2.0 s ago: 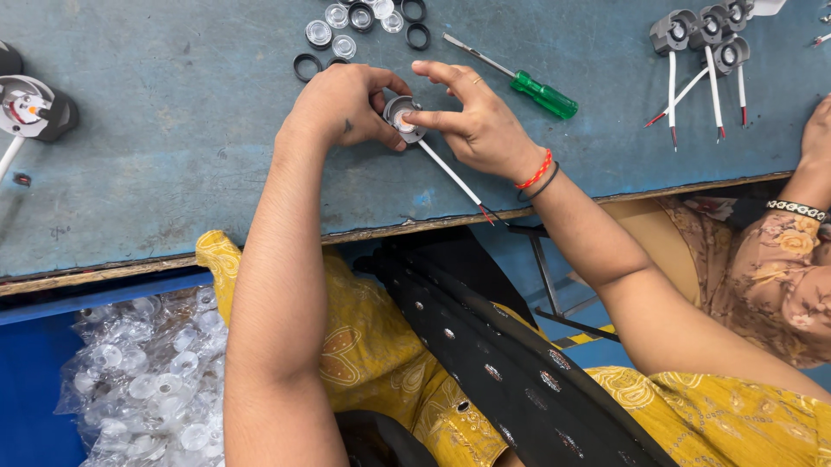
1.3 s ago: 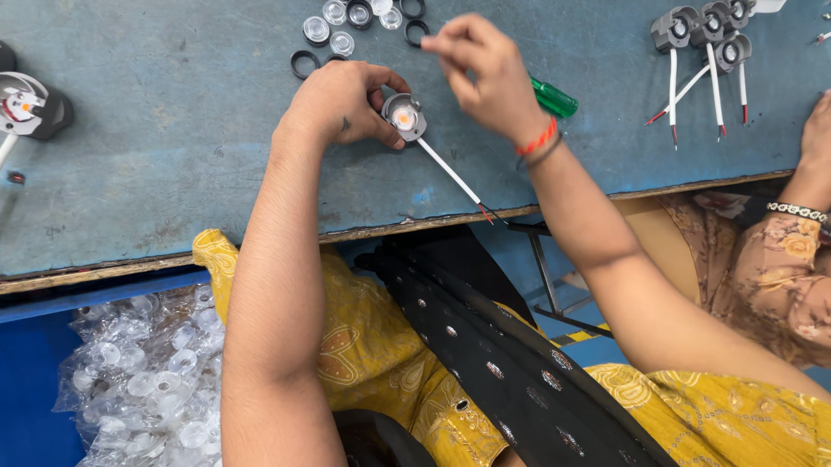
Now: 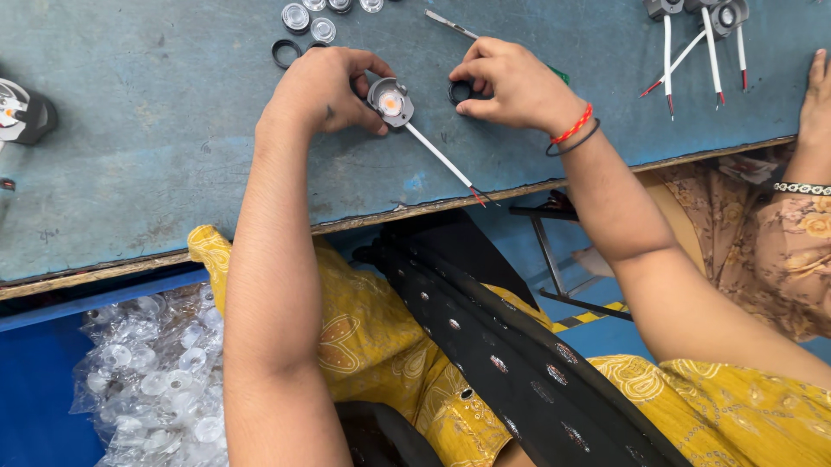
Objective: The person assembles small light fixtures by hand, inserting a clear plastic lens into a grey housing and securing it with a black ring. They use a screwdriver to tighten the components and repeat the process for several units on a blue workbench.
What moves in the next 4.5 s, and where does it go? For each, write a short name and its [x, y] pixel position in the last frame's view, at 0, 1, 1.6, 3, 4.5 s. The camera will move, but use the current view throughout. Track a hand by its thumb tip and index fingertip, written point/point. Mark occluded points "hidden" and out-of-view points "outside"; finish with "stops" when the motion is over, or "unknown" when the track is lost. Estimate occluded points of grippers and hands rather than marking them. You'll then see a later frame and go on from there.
black retaining ring: [462, 92] [389, 102] stops
right hand: [462, 110]/[454, 80] [410, 110]/[392, 88] [408, 114]/[388, 92] [395, 112]/[393, 89] [410, 109]/[386, 94]

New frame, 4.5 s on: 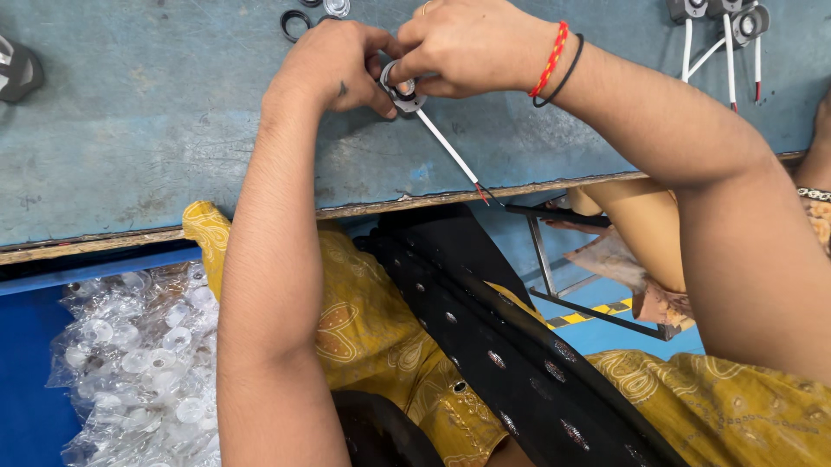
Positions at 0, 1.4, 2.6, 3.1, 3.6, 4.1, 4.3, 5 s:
right hand: [424, 94]/[400, 77] [428, 95]/[408, 79] [419, 100]/[428, 65] [435, 100]/[411, 81] [425, 97]/[415, 72] [425, 95]/[417, 62] [429, 97]/[412, 78] [423, 98]/[426, 68]

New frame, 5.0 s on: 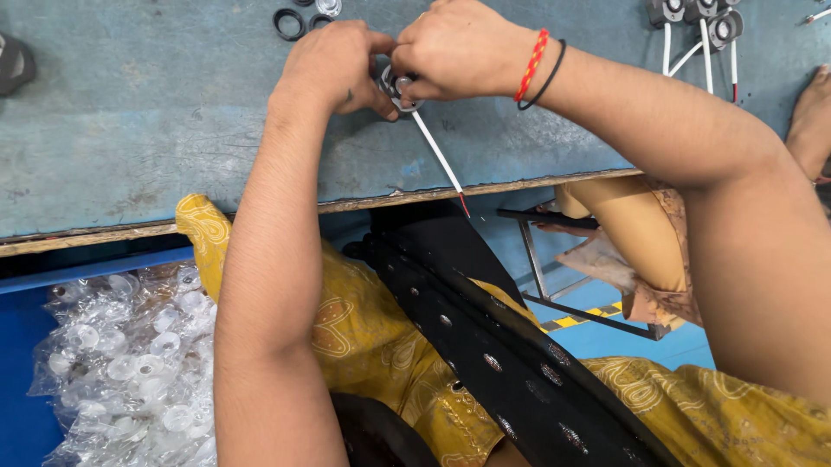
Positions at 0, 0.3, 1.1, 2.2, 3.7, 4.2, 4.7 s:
right hand: [415, 100]/[418, 71] [418, 94]/[400, 74] [422, 102]/[402, 83] [413, 100]/[420, 76] [417, 96]/[406, 78] [404, 85]/[404, 67] [402, 83]/[403, 63]

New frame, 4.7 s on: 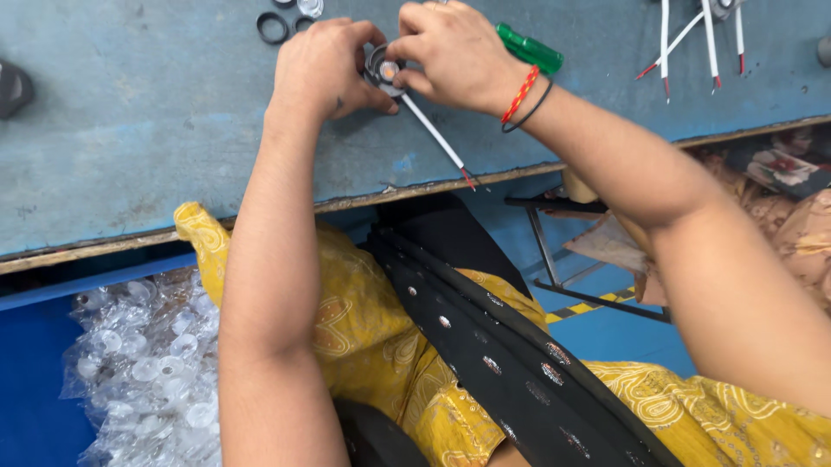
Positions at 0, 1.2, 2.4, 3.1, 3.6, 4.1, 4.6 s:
grey light housing with white cable: [386, 71] outside outside outside outside outside outside
black retaining ring: [388, 71] outside outside outside outside outside outside
clear plastic lens: [388, 71] outside hidden hidden outside outside outside
green-handled screwdriver: [506, 36] [437, 73] [422, 65] [415, 41] [440, 47] [421, 86] [421, 84]
left hand: [388, 113]/[375, 50] [356, 30]/outside [349, 18]/outside [376, 8]/outside [332, 7]/outside [352, 25]/outside [353, 27]/outside
right hand: [394, 79]/[393, 58] [439, 92]/[433, 54] [414, 86]/[417, 35] [400, 79]/[408, 24] [428, 71]/[433, 18] [419, 108]/[417, 66] [419, 101]/[413, 61]

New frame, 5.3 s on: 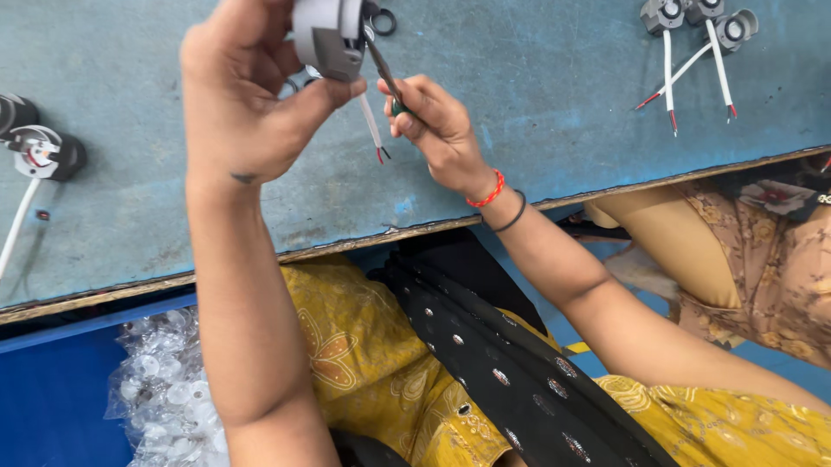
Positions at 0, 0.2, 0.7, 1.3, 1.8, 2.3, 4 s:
grey light housing with white cable: [330, 35] [312, 39] [291, 33] [373, 121] [378, 117] [376, 111] [383, 100]
black retaining ring: [362, 26] [340, 30] [301, 29] [381, 120] [379, 118] [379, 110] [386, 97]
clear plastic lens: [310, 34] [307, 33] [301, 29] [381, 120] [380, 117] [379, 109] [385, 98]
green-handled screwdriver: [393, 91] [384, 104] [419, 68] [481, 72] stops
left hand: [350, 86]/[322, 0] [346, 85]/[314, 1] [337, 83]/outside [383, 157]/[373, 91] [377, 156]/[367, 99] [379, 149]/[364, 94] [387, 135]/[362, 99]
right hand: [399, 125]/[389, 89] [395, 128]/[380, 91] [428, 99]/[416, 56] [443, 94]/[435, 77] [386, 128]/[383, 112] [382, 117]/[386, 94] [392, 109]/[382, 96]

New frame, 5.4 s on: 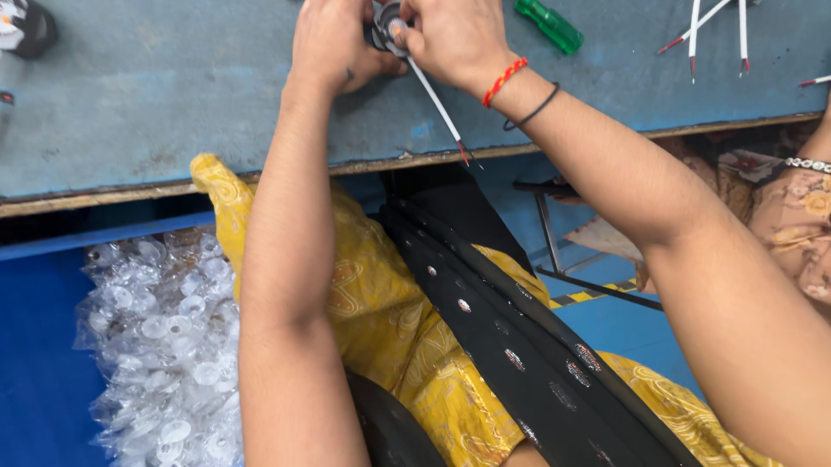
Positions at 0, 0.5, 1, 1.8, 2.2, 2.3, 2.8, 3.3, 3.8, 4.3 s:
grey light housing with white cable: [388, 29] [390, 20] outside [502, 18] outside outside outside stops
black retaining ring: [393, 26] [413, 14] outside [505, 19] outside outside outside stops
clear plastic lens: hidden hidden outside [505, 19] outside outside outside stops
grey light housing with white cable: [21, 26] [21, 26] [21, 26] [21, 26] [21, 26] [21, 26] [21, 26] [9, 45] outside [357, 45]
left hand: [399, 67]/[376, 11] [409, 35]/[382, 4] [456, 54]/outside [475, 77]/outside [341, 6]/outside outside outside outside outside [368, 78]/[341, 14]
right hand: [394, 31]/[407, 23] [446, 2]/[448, 6] [492, 52]/[457, 61] [514, 26]/[507, 11] outside outside outside outside [386, 19]/outside [419, 14]/outside

